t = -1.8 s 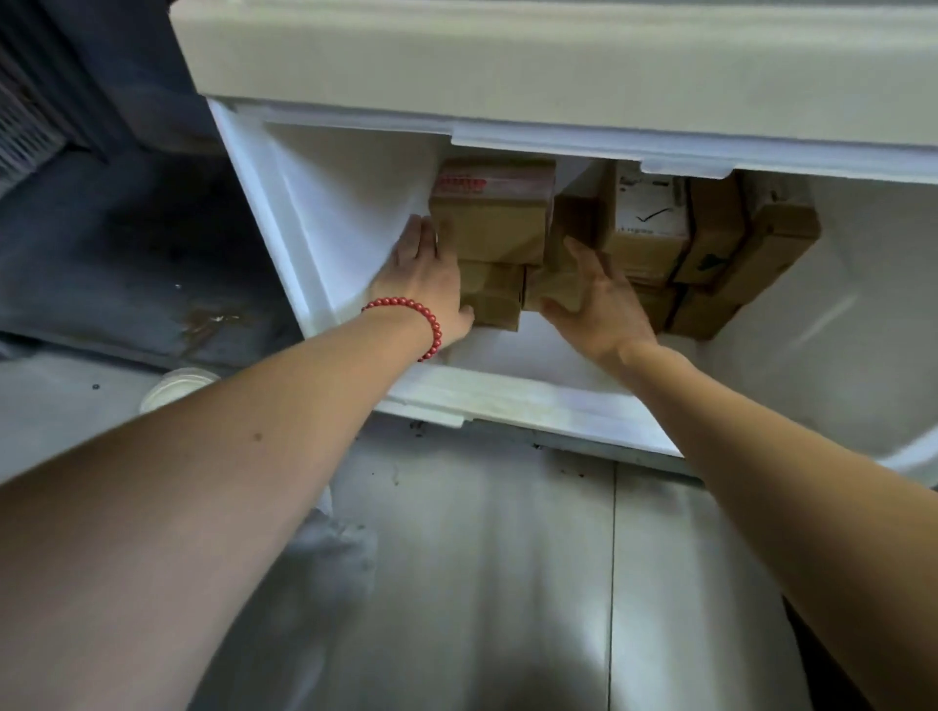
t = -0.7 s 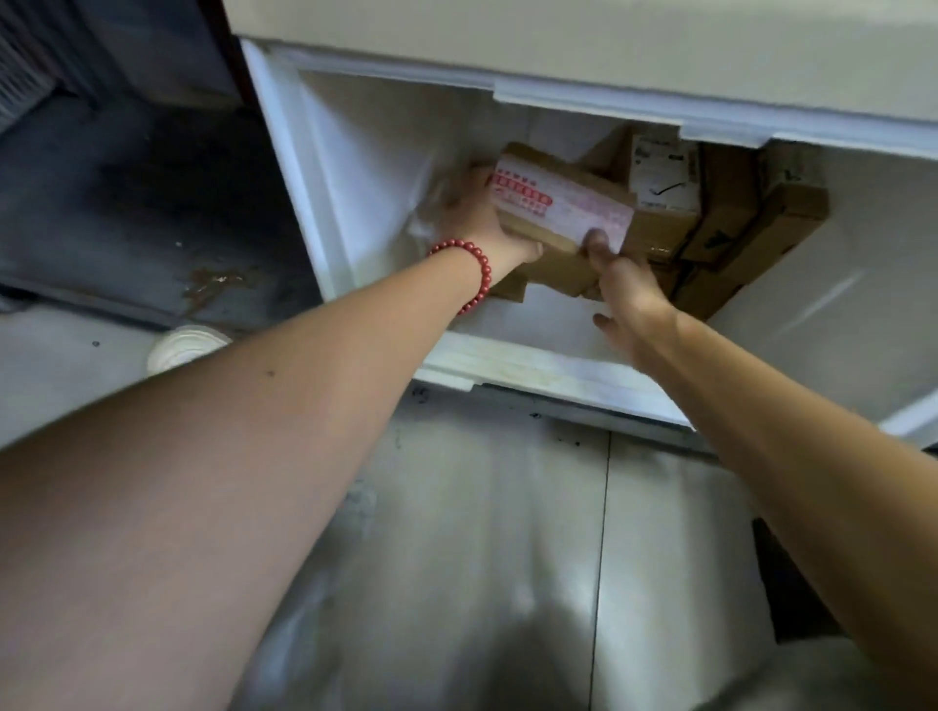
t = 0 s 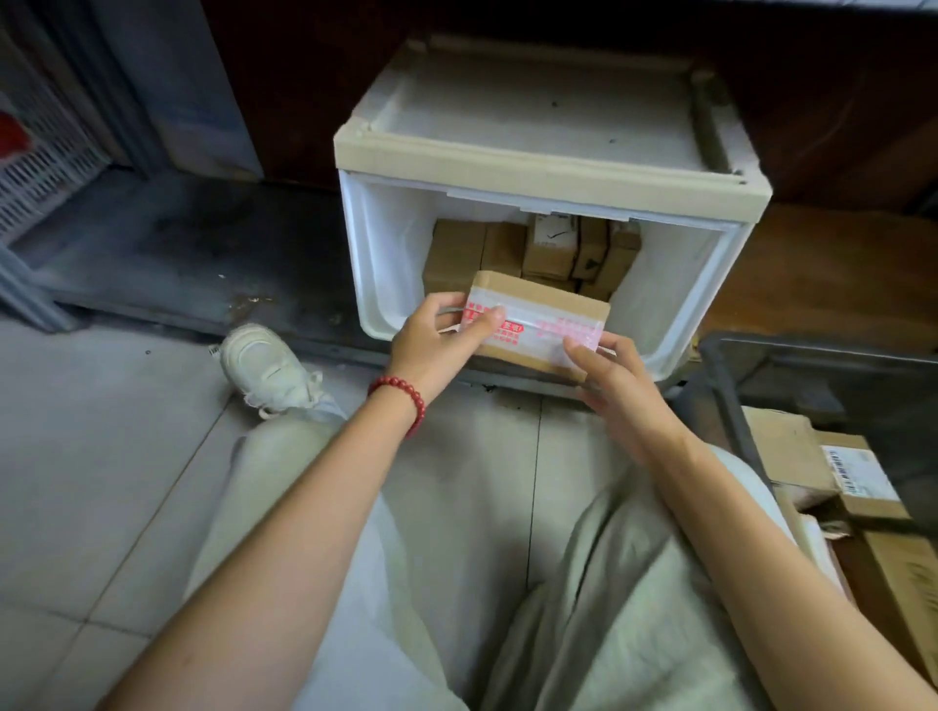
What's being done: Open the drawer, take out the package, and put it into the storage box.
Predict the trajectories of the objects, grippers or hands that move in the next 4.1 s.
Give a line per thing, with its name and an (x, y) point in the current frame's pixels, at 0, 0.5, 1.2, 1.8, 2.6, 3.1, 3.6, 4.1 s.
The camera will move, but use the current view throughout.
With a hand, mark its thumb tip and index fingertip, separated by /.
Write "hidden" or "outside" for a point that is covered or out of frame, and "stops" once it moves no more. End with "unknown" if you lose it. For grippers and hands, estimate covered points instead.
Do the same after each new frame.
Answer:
small cardboard box with red-printed white tape: (533, 325) (522, 313) (514, 317) (710, 331) outside (937, 451) outside outside
left hand: (497, 310)/(472, 302) (478, 287)/(465, 273) (488, 303)/(446, 269) (649, 333)/(608, 300) (913, 457)/(917, 402) (884, 445)/(899, 403) (827, 387)/(822, 347) (551, 327)/(536, 282)
right hand: (561, 339)/(573, 333) (562, 320)/(548, 330) (561, 323)/(565, 306) (698, 347)/(730, 293) outside outside/(919, 486) (872, 411)/(892, 399) (637, 332)/(648, 307)

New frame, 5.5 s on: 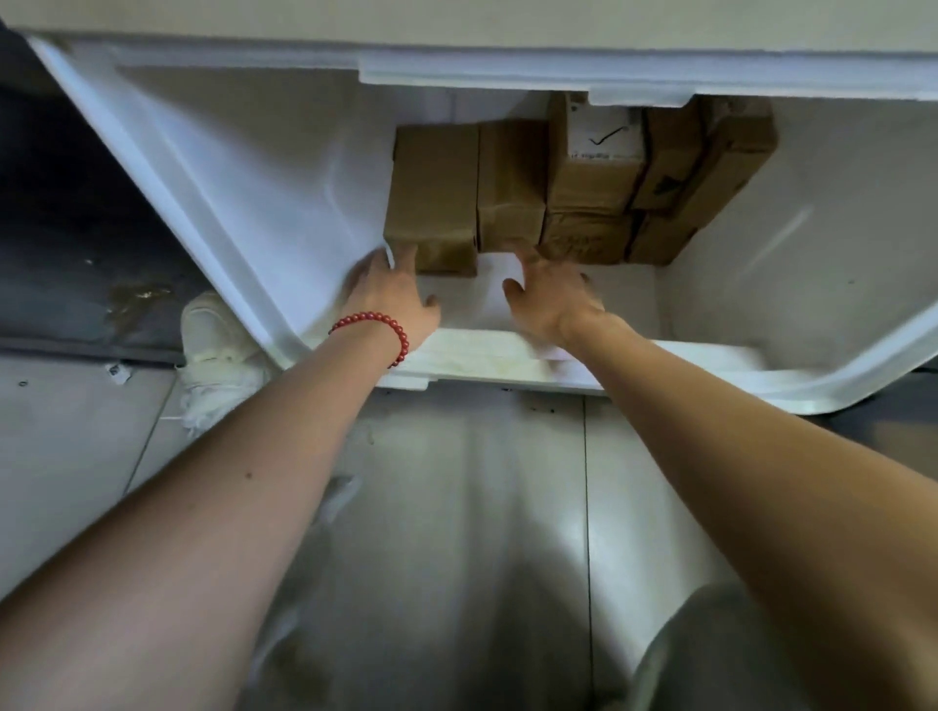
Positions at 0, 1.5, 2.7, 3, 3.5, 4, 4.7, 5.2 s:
larger brown cardboard box with a scribbled side label: (432, 198) (432, 213) (431, 207) (430, 209) (459, 258) (547, 504) (532, 515) (547, 508)
left hand: (434, 291)/(407, 238) (417, 288)/(399, 247) (432, 263)/(409, 212) (430, 267)/(388, 195) (395, 375)/(358, 245) (395, 635)/(309, 444) (457, 684)/(334, 473) (415, 602)/(346, 509)
right hand: (509, 276)/(507, 239) (461, 251)/(478, 238) (443, 237)/(461, 257) (449, 242)/(470, 261) (511, 278)/(514, 314) (736, 530)/(676, 559) (782, 472)/(670, 503) (777, 555)/(670, 501)

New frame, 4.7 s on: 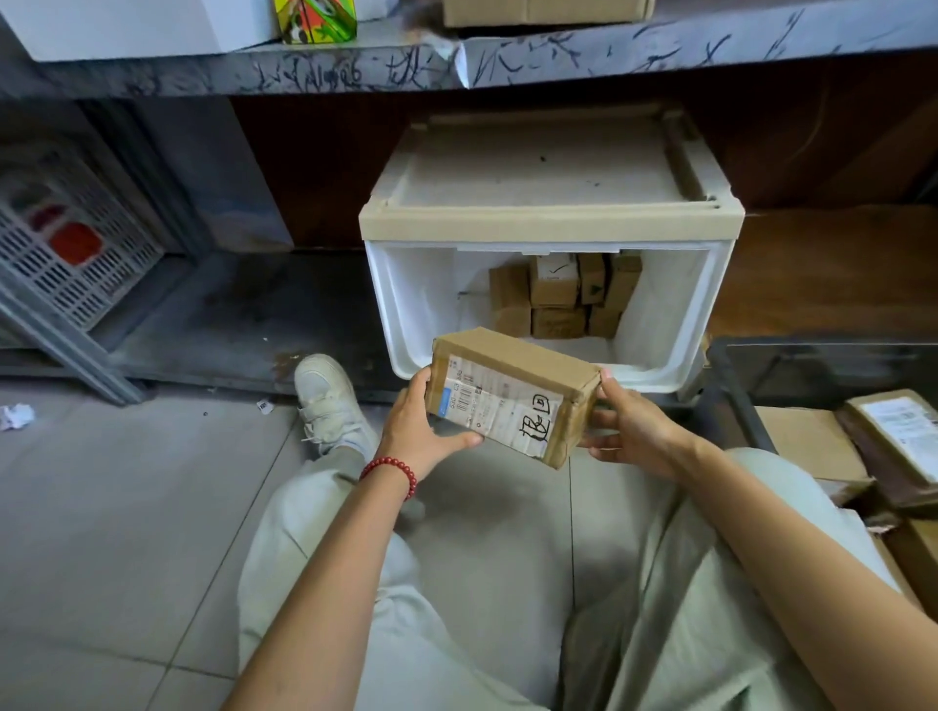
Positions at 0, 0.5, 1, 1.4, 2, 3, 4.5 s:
larger brown cardboard box with a scribbled side label: (511, 396) (514, 380) (554, 358) (702, 328) outside (921, 558) (921, 558)
left hand: (482, 436)/(440, 369) (470, 380)/(446, 373) (504, 338)/(496, 343) (661, 323)/(633, 323) outside/(935, 390) outside (483, 364)/(466, 330)
right hand: (597, 367)/(570, 398) (577, 372)/(567, 392) (630, 335)/(616, 352) (807, 326)/(775, 343) outside outside (543, 359)/(558, 330)

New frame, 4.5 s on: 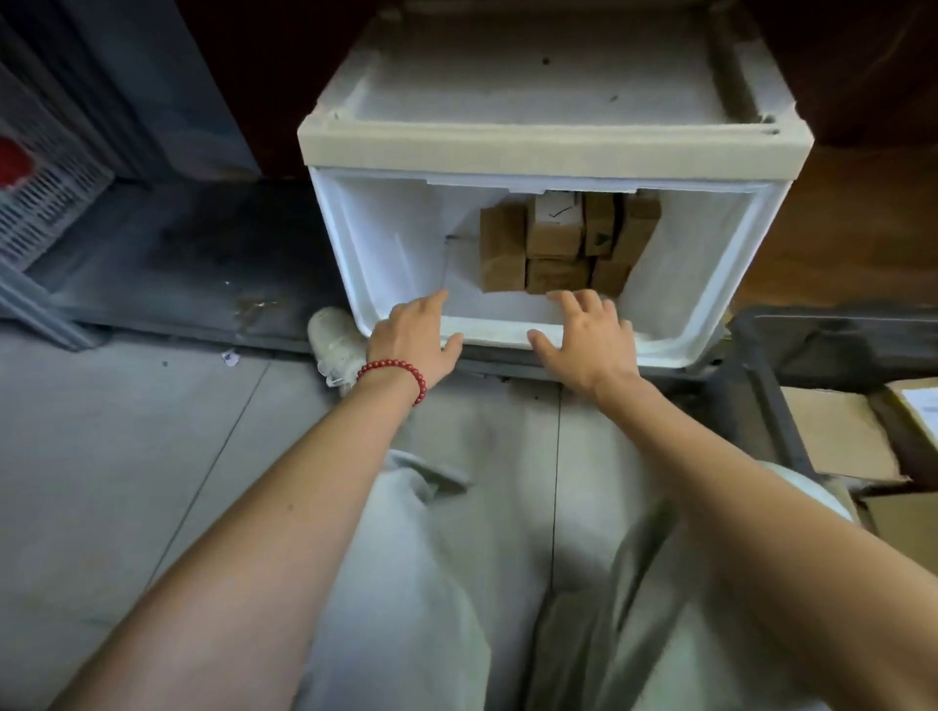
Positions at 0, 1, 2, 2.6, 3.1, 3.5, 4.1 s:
narrow taped cardboard box with a white label: (503, 248) (503, 248) (483, 252) (486, 313) (496, 396) (480, 391) (489, 389)
left hand: (458, 328)/(441, 285) (480, 284)/(467, 252) (479, 292)/(453, 264) (499, 354)/(440, 298) (468, 389)/(440, 361) (430, 354)/(425, 358) (427, 350)/(445, 387)
right hand: (531, 325)/(552, 288) (512, 289)/(529, 252) (485, 316)/(504, 290) (485, 407)/(497, 342) (542, 399)/(567, 353) (523, 394)/(538, 364) (543, 385)/(542, 362)

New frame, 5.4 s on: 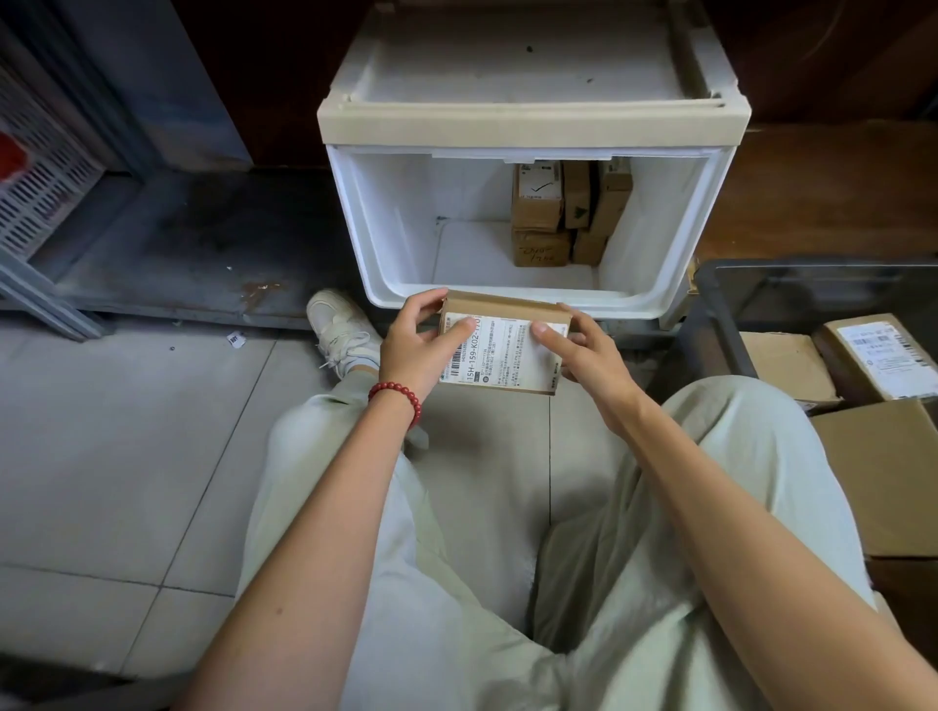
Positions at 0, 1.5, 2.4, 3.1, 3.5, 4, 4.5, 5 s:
narrow taped cardboard box with a white label: (503, 344) (764, 333) (767, 342) stops
small cardboard box with a check-marked label: (536, 195) (536, 195) (536, 195) (536, 195) (536, 195) (536, 195) (514, 203) (514, 230)
left hand: (473, 321)/(452, 293) (770, 301)/(761, 275) (555, 269)/(535, 237) (510, 262)/(491, 228) (505, 253)/(492, 215) (517, 236)/(512, 197) (502, 208)/(484, 225) (491, 236)/(486, 247)
right hand: (535, 324)/(549, 302) (808, 347)/(802, 376) (630, 273)/(656, 247) (552, 261)/(582, 228) (548, 248)/(569, 220) (532, 235)/(567, 201) (526, 239)/(536, 214) (546, 285)/(551, 251)

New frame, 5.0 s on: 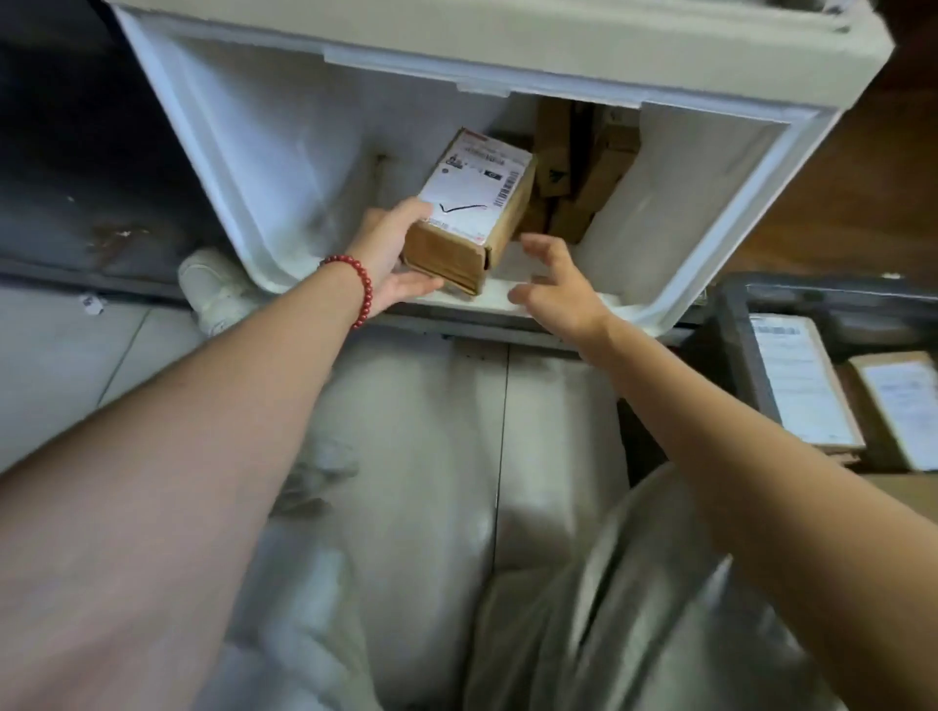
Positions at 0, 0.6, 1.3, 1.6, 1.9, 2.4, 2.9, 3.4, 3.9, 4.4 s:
small cardboard box with a check-marked label: (469, 205) (482, 393) (527, 375) (530, 364) (511, 372) (495, 355) (549, 382) (922, 381) outside outside
left hand: (434, 211)/(427, 225) (402, 334)/(366, 337) (419, 335)/(430, 330) (431, 335)/(428, 324) (431, 331)/(404, 349) (424, 322)/(412, 332) (506, 324)/(434, 287) (779, 331)/(720, 242) outside (933, 388)/(925, 329)
right hand: (510, 292)/(520, 239) (574, 378)/(565, 355) (614, 342)/(622, 300) (610, 336)/(620, 328) (628, 344)/(588, 325) (609, 356)/(572, 335) (642, 353)/(606, 361) (888, 382)/(850, 330) outside outside

